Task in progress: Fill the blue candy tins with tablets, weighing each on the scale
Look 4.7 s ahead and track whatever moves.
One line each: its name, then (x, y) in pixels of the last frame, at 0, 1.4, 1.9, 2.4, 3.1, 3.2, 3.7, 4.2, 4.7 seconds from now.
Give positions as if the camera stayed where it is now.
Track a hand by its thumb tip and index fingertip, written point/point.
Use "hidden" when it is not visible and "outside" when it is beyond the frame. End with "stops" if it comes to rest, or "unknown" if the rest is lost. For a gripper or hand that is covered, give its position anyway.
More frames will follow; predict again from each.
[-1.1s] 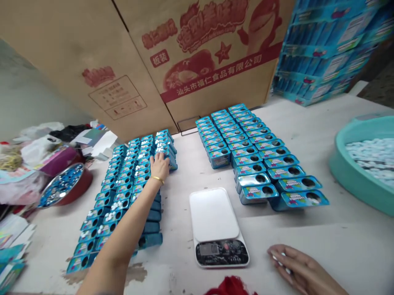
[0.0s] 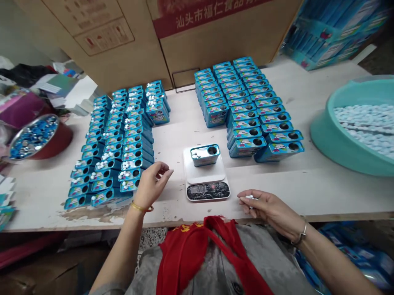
handful of white tablets: (250, 198) hidden hidden hidden hidden hidden hidden (254, 184) (256, 182)
left hand: (172, 170)/(169, 172) (177, 177)/(176, 179) (178, 176)/(177, 178) (178, 175)/(177, 177) (180, 174)/(179, 176) (180, 174)/(179, 176) (182, 170)/(182, 169) (199, 173)/(197, 151) (210, 155)/(209, 140)
right hand: (242, 197)/(238, 198) (237, 152)/(238, 154) (214, 147)/(213, 148) (220, 142)/(219, 143) (219, 145)/(218, 148) (213, 142)/(212, 142) (251, 178)/(249, 175) (252, 181)/(249, 179) (253, 177)/(248, 177)

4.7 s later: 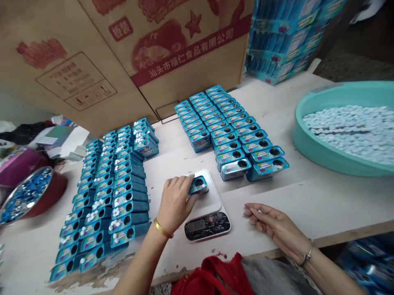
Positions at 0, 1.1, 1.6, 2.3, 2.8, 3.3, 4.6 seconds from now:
blue candy tin: (196, 186) (200, 141) (204, 149) stops
blue candy tin: (147, 147) (147, 147) (146, 147) (178, 188) (176, 191) stops
handful of white tablets: (255, 213) (256, 208) (239, 209) (235, 221) (232, 232) (188, 201) hidden
left hand: (200, 193)/(196, 176) (205, 152)/(204, 140) (147, 150)/(147, 145) (179, 192)/(175, 190) (158, 247)/(159, 245) (161, 267)/(164, 265) (172, 255)/(174, 254)
right hand: (250, 209)/(247, 207) (250, 202)/(243, 204) (231, 209)/(224, 205) (202, 208)/(199, 204) (223, 233)/(225, 227) (178, 208)/(181, 205) (202, 182)/(199, 182)

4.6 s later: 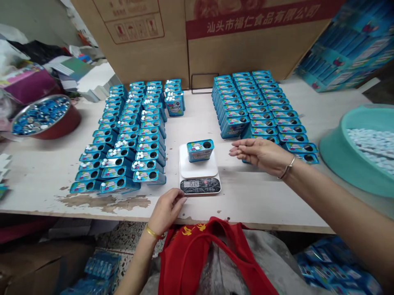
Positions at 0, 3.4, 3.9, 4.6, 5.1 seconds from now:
blue candy tin: (175, 105) (180, 106) (206, 148) (201, 148) (199, 145)
handful of white tablets: hidden hidden hidden (262, 161) (210, 170)
left hand: (186, 198)/(186, 199) (184, 106)/(182, 106) (211, 149)/(208, 142) (173, 157)/(172, 148) (198, 154)/(200, 136)

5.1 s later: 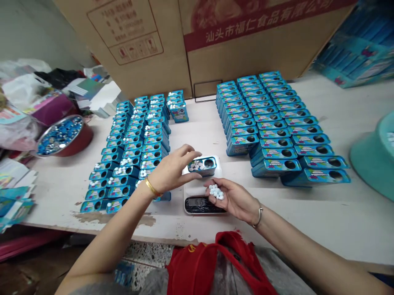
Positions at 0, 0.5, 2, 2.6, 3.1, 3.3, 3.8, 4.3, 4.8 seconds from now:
blue candy tin: (202, 166) (208, 170) (208, 168) (208, 168) (208, 168) (208, 168) (208, 168) (208, 168) (243, 150)
handful of white tablets: (216, 192) (216, 186) (246, 206) (259, 218) (247, 201) (253, 203) (262, 221) (259, 220) (257, 214)
left hand: (201, 177)/(202, 157) (206, 176)/(204, 168) (232, 208)/(236, 195) (258, 228)/(256, 225) (222, 171)/(224, 171) (210, 163)/(214, 159) (189, 164)/(190, 160) (200, 171)/(198, 159) (243, 156)/(245, 145)
right hand: (213, 180)/(208, 184) (217, 173)/(210, 175) (244, 195)/(238, 190) (251, 208)/(246, 199) (246, 191)/(241, 186) (252, 194)/(247, 188) (254, 207)/(248, 205) (252, 206)/(244, 206) (250, 199)/(242, 201)

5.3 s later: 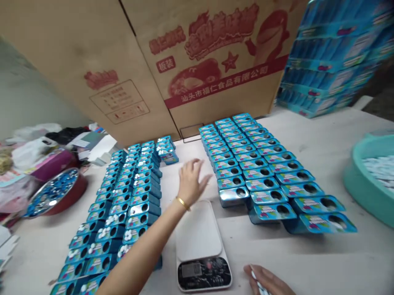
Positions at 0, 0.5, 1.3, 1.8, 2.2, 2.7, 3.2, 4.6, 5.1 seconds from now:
blue candy tin: (169, 157) (169, 157) (191, 233) (191, 233) (191, 233) (207, 237) (200, 225) (195, 227) (195, 227)
handful of white tablets: (264, 293) (263, 292) outside outside (233, 280) (224, 249) (229, 241) (251, 291) outside
left hand: (206, 175)/(201, 161) (171, 160)/(172, 158) (231, 287)/(227, 274) outside (190, 246)/(176, 212) (200, 240)/(204, 223) (204, 241)/(217, 238) (219, 290)/(224, 268) outside

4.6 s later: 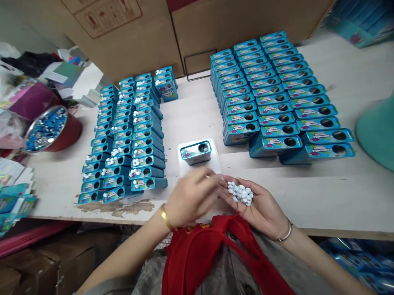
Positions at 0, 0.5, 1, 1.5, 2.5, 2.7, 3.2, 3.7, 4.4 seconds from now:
handful of white tablets: (240, 193) (254, 211) (236, 190) (233, 181) (238, 189) (255, 207) (247, 206) (245, 199) (257, 216)
left hand: (217, 190)/(224, 176) (247, 213)/(245, 208) (227, 190)/(230, 188) (224, 178)/(225, 176) (230, 179)/(235, 168) (247, 205)/(248, 200) (232, 190)/(234, 187) (198, 148)/(205, 140) (253, 214)/(253, 206)
right hand: (237, 182)/(229, 177) (244, 198)/(243, 191) (230, 178)/(224, 168) (229, 167)/(222, 158) (233, 176)/(227, 169) (243, 193)/(236, 183) (240, 194)/(233, 186) (239, 188)/(227, 180) (245, 202)/(246, 199)

